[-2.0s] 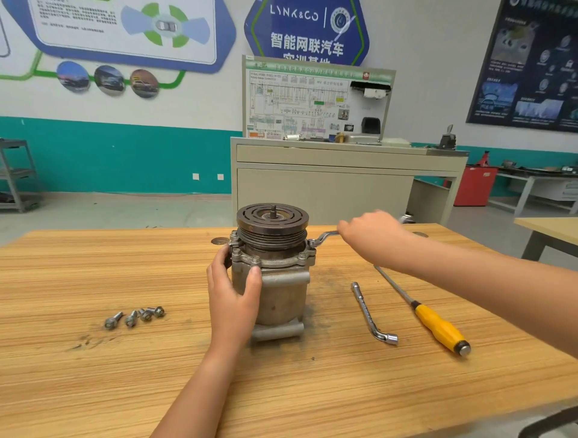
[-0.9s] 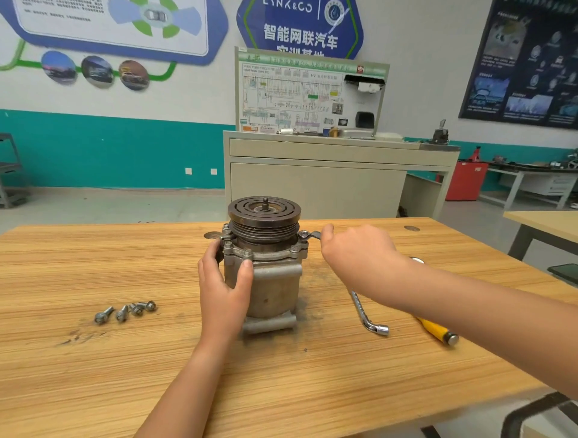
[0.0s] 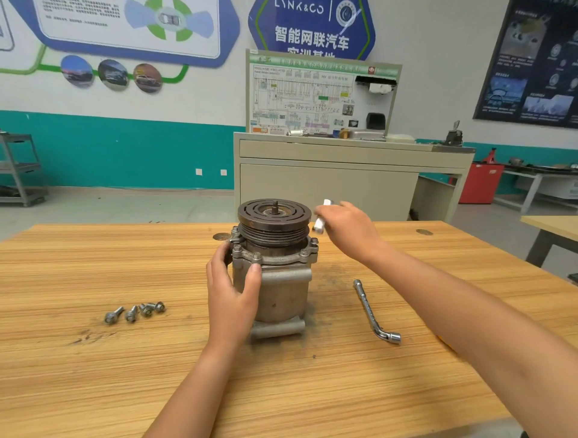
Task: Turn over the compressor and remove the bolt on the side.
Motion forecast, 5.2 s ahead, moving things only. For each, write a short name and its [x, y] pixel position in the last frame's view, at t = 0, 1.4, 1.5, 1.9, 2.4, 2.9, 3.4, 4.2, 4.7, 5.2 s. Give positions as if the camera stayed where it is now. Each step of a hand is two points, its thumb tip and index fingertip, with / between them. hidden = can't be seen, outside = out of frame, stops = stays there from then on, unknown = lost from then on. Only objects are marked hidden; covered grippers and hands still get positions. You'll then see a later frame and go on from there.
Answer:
offset ring wrench: [323, 215] [332, 273] [332, 275] [341, 274] [360, 279] [358, 273] [379, 265] [379, 253] [374, 230] [358, 200]
short steel bolt: hidden [121, 330] [113, 340] [119, 335] [128, 327] stops
left hand: [254, 263]/[229, 236] [114, 342]/[121, 331] [112, 343]/[112, 337] [155, 306]/[138, 287] [268, 264]/[246, 228] [273, 260]/[241, 227] [294, 264]/[244, 233] [315, 271]/[246, 228] [284, 277]/[243, 229] [254, 272]/[232, 239]
right hand: [327, 213]/[316, 209] [326, 279]/[316, 294] [324, 280]/[315, 291] [331, 283]/[321, 280] [348, 278]/[339, 281] [352, 263]/[333, 247] [360, 253]/[340, 240] [365, 249]/[342, 232] [368, 227]/[337, 216] [352, 201]/[348, 196]

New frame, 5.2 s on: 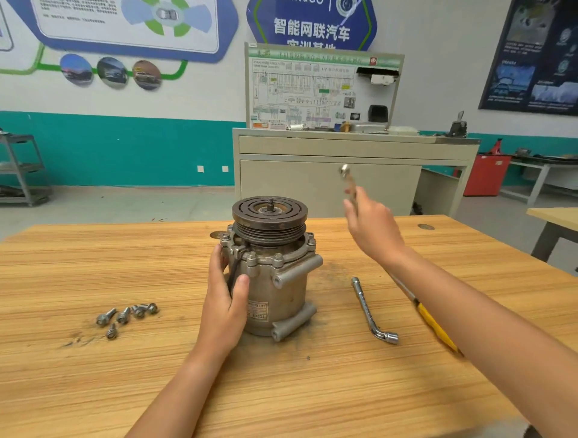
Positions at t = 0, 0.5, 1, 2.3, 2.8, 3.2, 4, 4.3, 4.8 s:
offset ring wrench: [353, 197] [367, 259] [371, 247] [370, 250] [368, 243] [354, 221] [366, 245] [370, 251] [368, 241]
left hand: [245, 274]/[222, 239] [219, 266]/[220, 253] [218, 267]/[232, 265] [219, 268]/[232, 264] [220, 267]/[237, 273] [220, 268]/[236, 266] [219, 268]/[231, 262] stops
right hand: [347, 198]/[344, 192] [358, 256]/[345, 244] [354, 242]/[340, 239] [363, 247]/[344, 232] [357, 245]/[341, 235] [357, 216]/[350, 222] [365, 245]/[344, 230] [360, 246]/[332, 229] [360, 242]/[338, 228]

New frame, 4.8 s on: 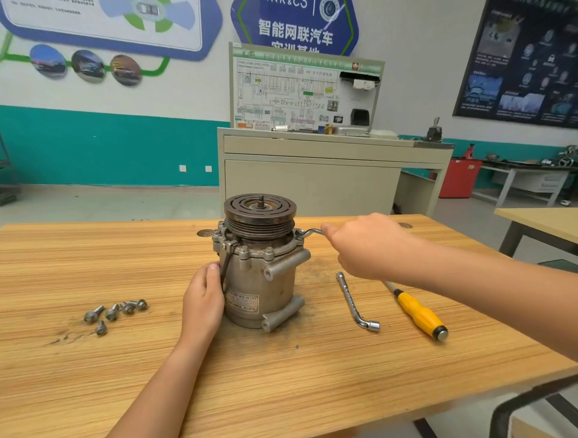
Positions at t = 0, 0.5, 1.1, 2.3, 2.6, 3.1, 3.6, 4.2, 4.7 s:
offset ring wrench: [352, 235] [353, 230] [352, 233] [302, 208] [342, 207] [353, 244] [348, 232] stops
right hand: [345, 236]/[325, 224] [355, 229]/[322, 212] [340, 232]/[314, 221] [305, 206]/[295, 201] [334, 206]/[336, 202] [346, 243]/[331, 229] [340, 233]/[335, 235] [337, 239]/[332, 243] [327, 238]/[333, 240]

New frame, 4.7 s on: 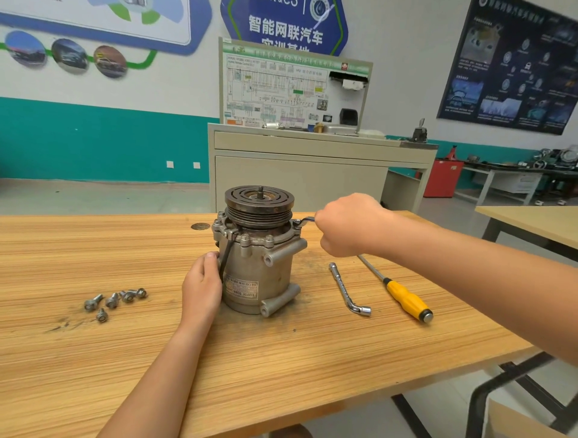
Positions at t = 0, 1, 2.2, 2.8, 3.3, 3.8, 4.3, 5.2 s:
offset ring wrench: [345, 219] [297, 200] [353, 222] [323, 191] [347, 233] [348, 220] [302, 203] [345, 219]
right hand: [323, 227]/[329, 228] [312, 210]/[302, 206] [337, 224]/[324, 209] [315, 184]/[311, 184] [339, 231]/[322, 219] [338, 221]/[323, 216] [309, 204]/[304, 205] [335, 221]/[320, 215]

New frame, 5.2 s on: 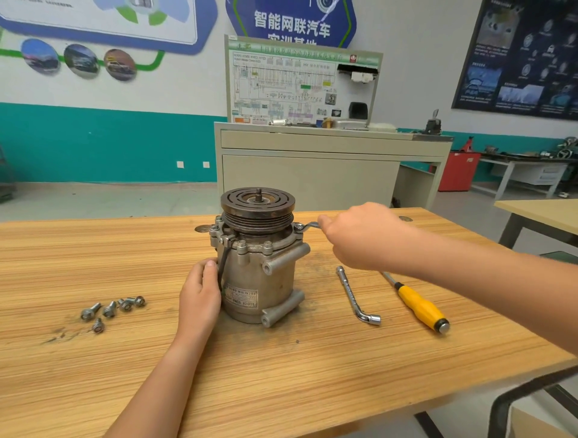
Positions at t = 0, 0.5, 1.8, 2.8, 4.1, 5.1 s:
offset ring wrench: [350, 222] [304, 202] [330, 205] [356, 234] [357, 241] [351, 209]
right hand: [339, 225]/[324, 218] [313, 202]/[310, 208] [335, 209]/[323, 206] [340, 231]/[325, 226] [348, 239]/[328, 219] [343, 208]/[336, 199]

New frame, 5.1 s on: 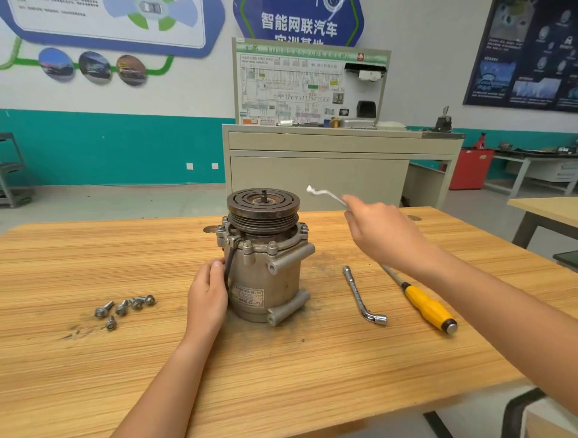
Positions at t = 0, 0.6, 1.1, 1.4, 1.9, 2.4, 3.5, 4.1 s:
offset ring wrench: [356, 210] [368, 225] [320, 202] [360, 222] [358, 225] [317, 201] [337, 209] [360, 228]
right hand: [348, 209]/[341, 200] [350, 225]/[349, 223] [324, 198]/[316, 199] [347, 219]/[347, 220] [344, 227]/[340, 231] [324, 198]/[310, 193] [340, 206]/[324, 202] [353, 226]/[338, 217]

